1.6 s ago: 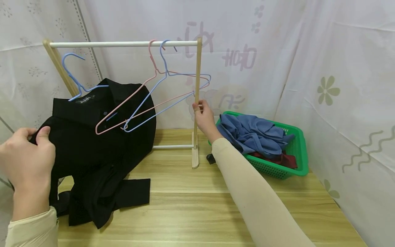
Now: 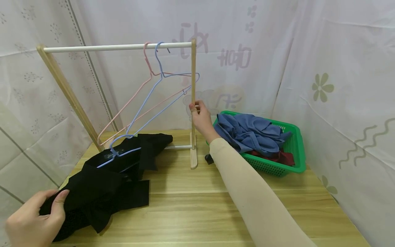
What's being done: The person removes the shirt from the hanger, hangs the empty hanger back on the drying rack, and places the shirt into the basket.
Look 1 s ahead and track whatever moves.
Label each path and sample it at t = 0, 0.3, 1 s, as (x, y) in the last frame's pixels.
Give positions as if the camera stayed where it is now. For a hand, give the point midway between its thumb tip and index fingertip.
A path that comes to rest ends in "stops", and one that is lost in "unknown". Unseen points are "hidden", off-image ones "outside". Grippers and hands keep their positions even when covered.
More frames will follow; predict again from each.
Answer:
black collared shirt: (104, 184) (115, 180) (159, 171)
blue clothes hanger: (117, 158) (133, 153) (164, 136)
left hand: (65, 191) (80, 186) (115, 156)
right hand: (197, 104) (199, 103) (215, 134)

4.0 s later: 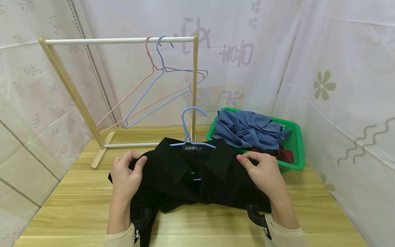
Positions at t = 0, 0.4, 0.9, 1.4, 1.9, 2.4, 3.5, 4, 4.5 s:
blue clothes hanger: (189, 145) (193, 148) (198, 147) (202, 150) (204, 150) (211, 150) (216, 154) (212, 150) (215, 151)
left hand: (150, 160) (154, 161) (158, 161) (162, 163) (164, 161) (151, 162) (142, 158) (143, 148) (146, 149)
right hand: (244, 159) (237, 159) (234, 155) (229, 155) (229, 157) (237, 156) (243, 157) (238, 153) (241, 155)

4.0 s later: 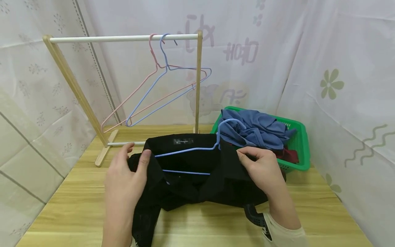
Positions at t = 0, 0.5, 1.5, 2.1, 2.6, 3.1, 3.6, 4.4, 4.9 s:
blue clothes hanger: (215, 150) (219, 150) (220, 149) (222, 151) (218, 148) (201, 153) (208, 153) (200, 154) (186, 154)
left hand: (146, 147) (149, 148) (134, 150) (140, 154) (144, 158) (188, 157) (179, 164) (155, 174) (142, 175)
right hand: (242, 153) (245, 155) (247, 154) (242, 155) (237, 152) (222, 156) (228, 154) (232, 157) (240, 158)

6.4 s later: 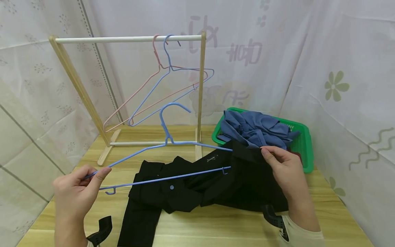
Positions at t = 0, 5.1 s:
black collared shirt: (207, 185) (194, 188)
blue clothes hanger: (169, 145) (90, 85)
left hand: (110, 175) (45, 121)
right hand: (270, 149) (206, 95)

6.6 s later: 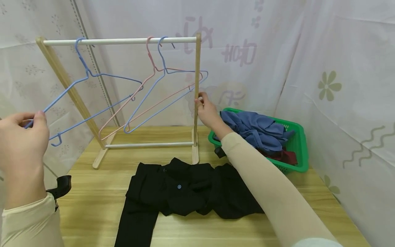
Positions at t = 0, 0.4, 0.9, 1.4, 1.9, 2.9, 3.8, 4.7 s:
black collared shirt: (191, 190) (191, 190) (191, 190) (194, 190) (193, 189) (192, 178) (197, 189) (195, 192)
left hand: (42, 113) (42, 110) (113, 144) (136, 176) (153, 172) (220, 187) (212, 219) (201, 192)
right hand: (202, 96) (204, 101) (224, 149) (259, 184) (243, 182) (202, 199) (208, 189) (207, 189)

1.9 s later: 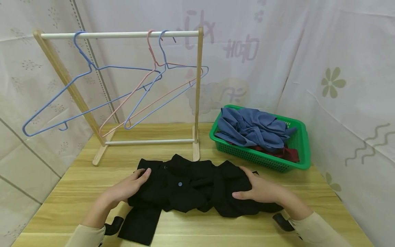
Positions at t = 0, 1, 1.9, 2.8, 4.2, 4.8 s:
black collared shirt: (194, 187) (193, 176) (198, 187) (196, 190) (196, 181) (217, 138)
left hand: (153, 170) (221, 185) (213, 217) (202, 190) (193, 181) (214, 135)
right hand: (245, 180) (204, 197) (209, 187) (208, 186) (211, 178) (234, 135)

